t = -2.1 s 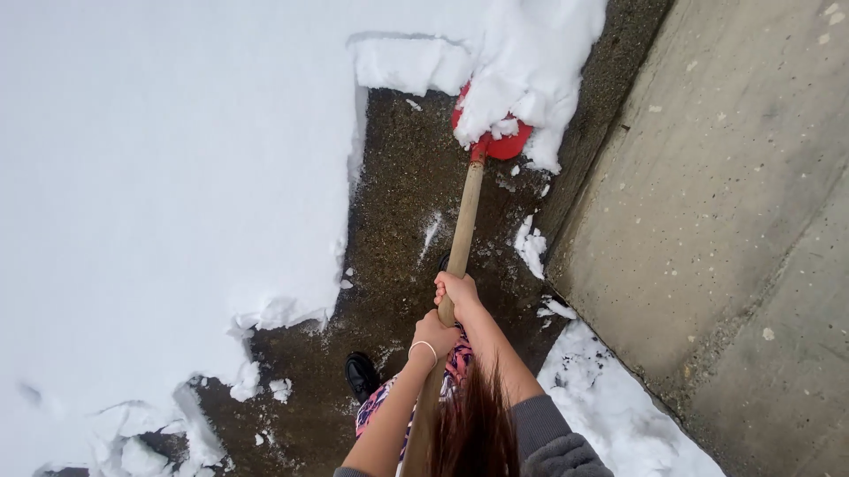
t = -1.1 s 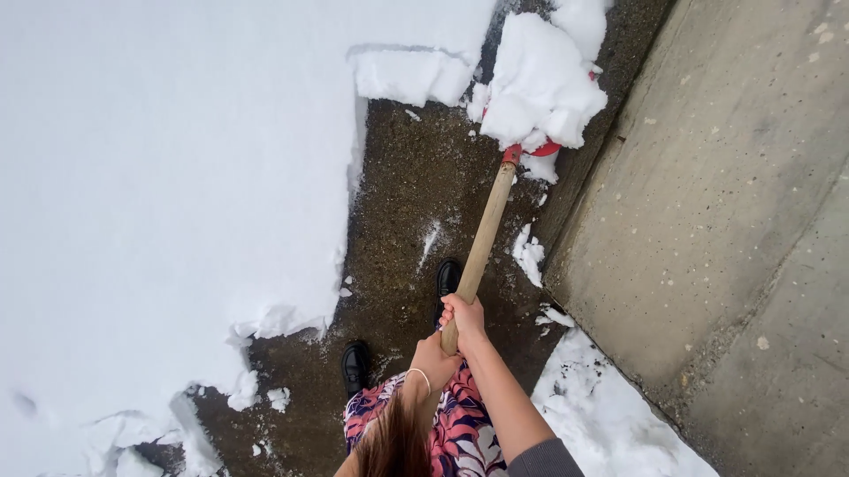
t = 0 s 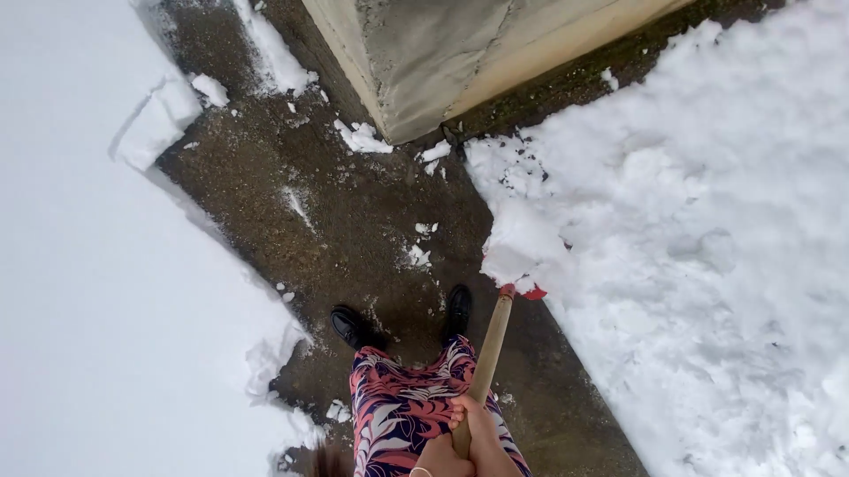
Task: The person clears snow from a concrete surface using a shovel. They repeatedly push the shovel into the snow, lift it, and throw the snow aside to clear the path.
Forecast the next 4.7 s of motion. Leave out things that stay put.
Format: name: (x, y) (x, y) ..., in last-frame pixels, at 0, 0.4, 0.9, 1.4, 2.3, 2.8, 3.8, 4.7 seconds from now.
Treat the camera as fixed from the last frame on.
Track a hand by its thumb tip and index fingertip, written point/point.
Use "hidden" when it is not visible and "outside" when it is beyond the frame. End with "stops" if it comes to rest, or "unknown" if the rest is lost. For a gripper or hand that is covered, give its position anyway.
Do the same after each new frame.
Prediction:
red shovel with wooden handle: (495, 334) (648, 315) (606, 345) (374, 379) (192, 249) (151, 188) (85, 149) (196, 277)
left hand: (473, 460)/(469, 462) (609, 407)/(582, 399) (572, 463)/(560, 452) outside (248, 310)/(257, 312) (198, 223)/(212, 231) (121, 215)/(137, 219) (236, 417)/(234, 414)
right hand: (451, 398)/(464, 405) (591, 367)/(601, 375) (558, 408)/(563, 417) (371, 454)/(385, 463) (222, 304)/(236, 293) (172, 229)/(186, 220) (122, 206)/(130, 197) (190, 353)/(204, 351)

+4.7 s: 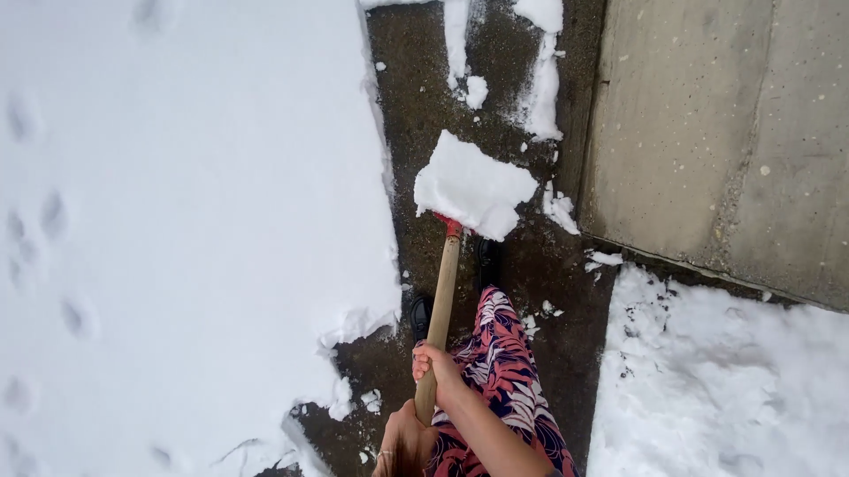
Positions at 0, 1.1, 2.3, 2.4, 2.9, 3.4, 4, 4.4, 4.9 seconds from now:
red shovel with wooden handle: (446, 285) outside outside outside (490, 441) (445, 326) (468, 187) (452, 111) (436, 27)
left hand: (429, 431)/(422, 424) outside outside outside outside (462, 390)/(455, 386) (496, 245)/(489, 244) (484, 159)/(477, 160) (457, 71)/(453, 74)
right hand: (413, 349)/(429, 357) outside outside outside (459, 474)/(472, 473) (429, 350)/(433, 355) (459, 216)/(464, 219) (444, 135)/(448, 137) (424, 54)/(429, 56)

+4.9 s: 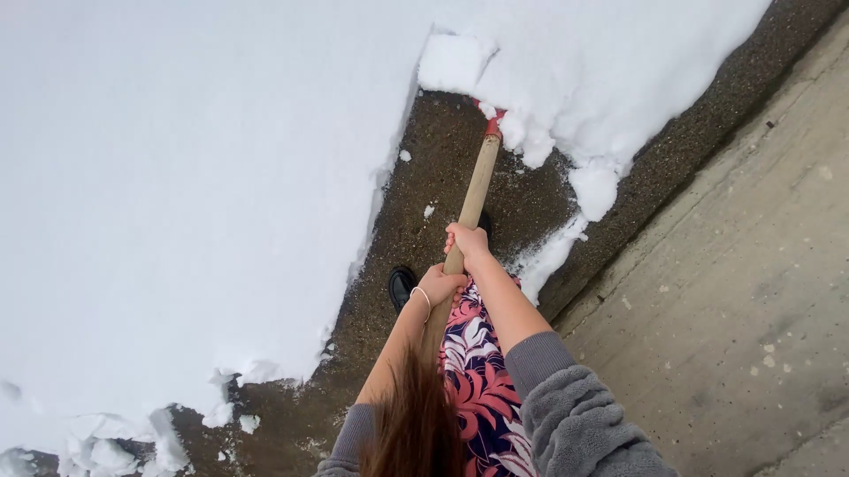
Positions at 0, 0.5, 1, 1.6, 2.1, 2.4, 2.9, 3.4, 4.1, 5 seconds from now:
red shovel with wooden handle: (472, 205) (489, 182) (450, 262) (390, 458) outside outside outside outside outside outside
left hand: (464, 279)/(460, 273) (469, 294)/(465, 288) (395, 389)/(395, 379) outside outside outside outside outside outside outside
right hand: (445, 223)/(450, 226) (450, 233)/(459, 233) (393, 317)/(401, 326) outside outside outside outside outside outside outside

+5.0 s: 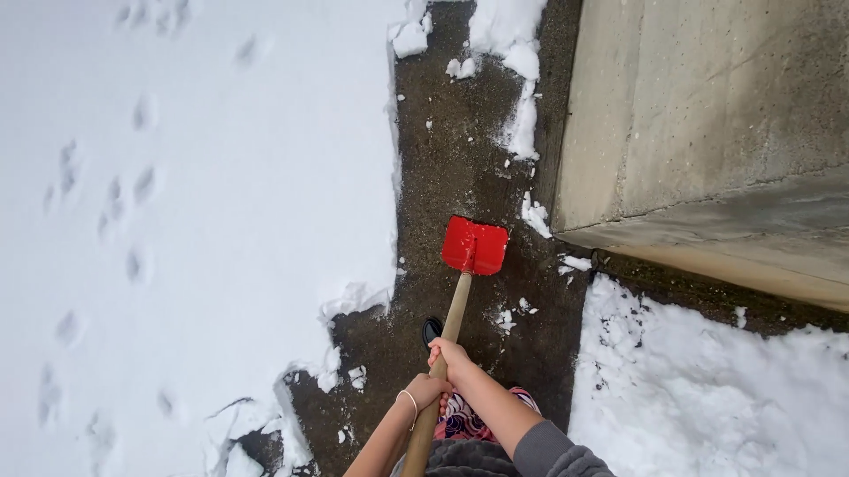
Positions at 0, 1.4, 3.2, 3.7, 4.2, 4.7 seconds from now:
red shovel with wooden handle: (455, 311) (464, 48) (437, 71) (421, 186) (524, 295) (673, 349)
left hand: (447, 392)/(443, 394) (459, 102)/(454, 107) unknown
right hand: (428, 340)/(438, 348) (445, 86)/(454, 87) (373, 95)/(384, 103) (349, 171)/(351, 182) (474, 259)/(473, 265) (606, 295)/(601, 296)

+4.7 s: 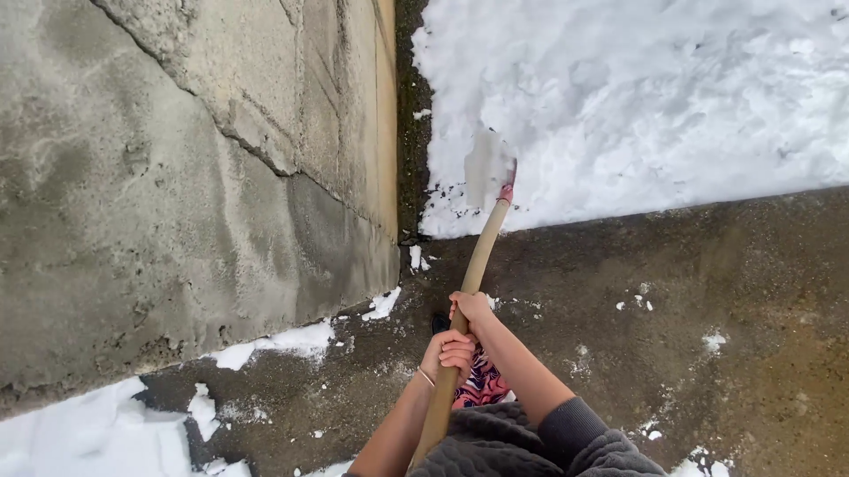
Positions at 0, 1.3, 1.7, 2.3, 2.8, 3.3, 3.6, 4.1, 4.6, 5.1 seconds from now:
red shovel with wooden handle: (482, 254) (487, 379) (483, 442) (523, 423) (539, 348) (547, 377) (537, 417) (530, 444) (535, 422) (591, 347)
left hand: (466, 339)/(449, 343) (549, 386)/(544, 398) (553, 412)/(554, 426) (572, 360)/(575, 362) (550, 250)/(552, 241) (563, 299)/(562, 297) (546, 358)/(543, 348) (539, 385)/(532, 368) (519, 343)/(518, 327) (533, 291)/(534, 286)
right hand: (450, 298)/(453, 304) (529, 409)/(532, 407) (532, 457)/(532, 456) (549, 383)/(543, 381) (561, 309)/(560, 306) (553, 332)/(552, 330) (539, 379)/(536, 376) (538, 414)/(530, 413) (537, 378)/(530, 385) (573, 306)/(570, 313)

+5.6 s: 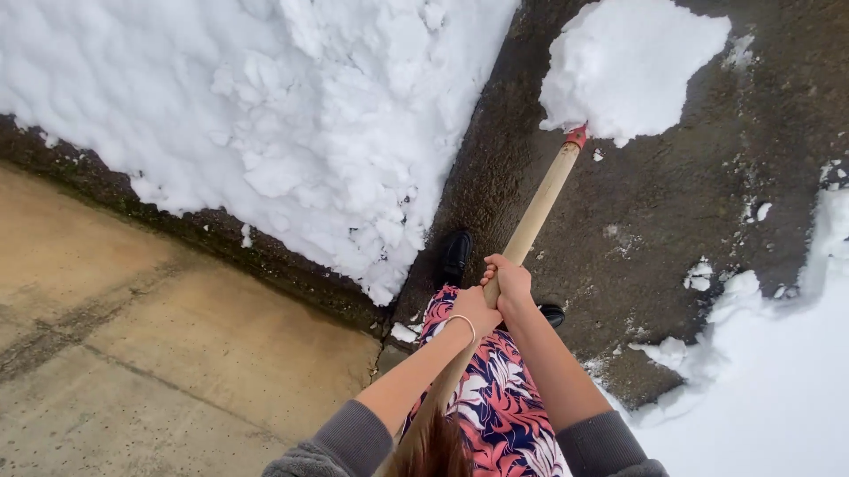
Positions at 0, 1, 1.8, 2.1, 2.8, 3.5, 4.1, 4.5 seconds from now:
red shovel with wooden handle: (541, 205) (526, 181) (614, 309) (640, 305) (762, 340) (779, 371) (812, 285) (749, 158)
left hand: (499, 314)/(492, 313) (470, 311)/(463, 317) (533, 347)/(527, 332) (575, 342)/(563, 324) (719, 355)/(709, 333) (729, 403)/(714, 388) (738, 374)/(717, 358) (703, 287)/(693, 283)
right hand: (484, 262)/(496, 264) (463, 249)/(473, 240) (573, 300)/(580, 312) (604, 295)/(604, 306) (744, 319)/(739, 328) (737, 357)/(739, 369) (742, 303)/(752, 315) (685, 211)/(697, 214)

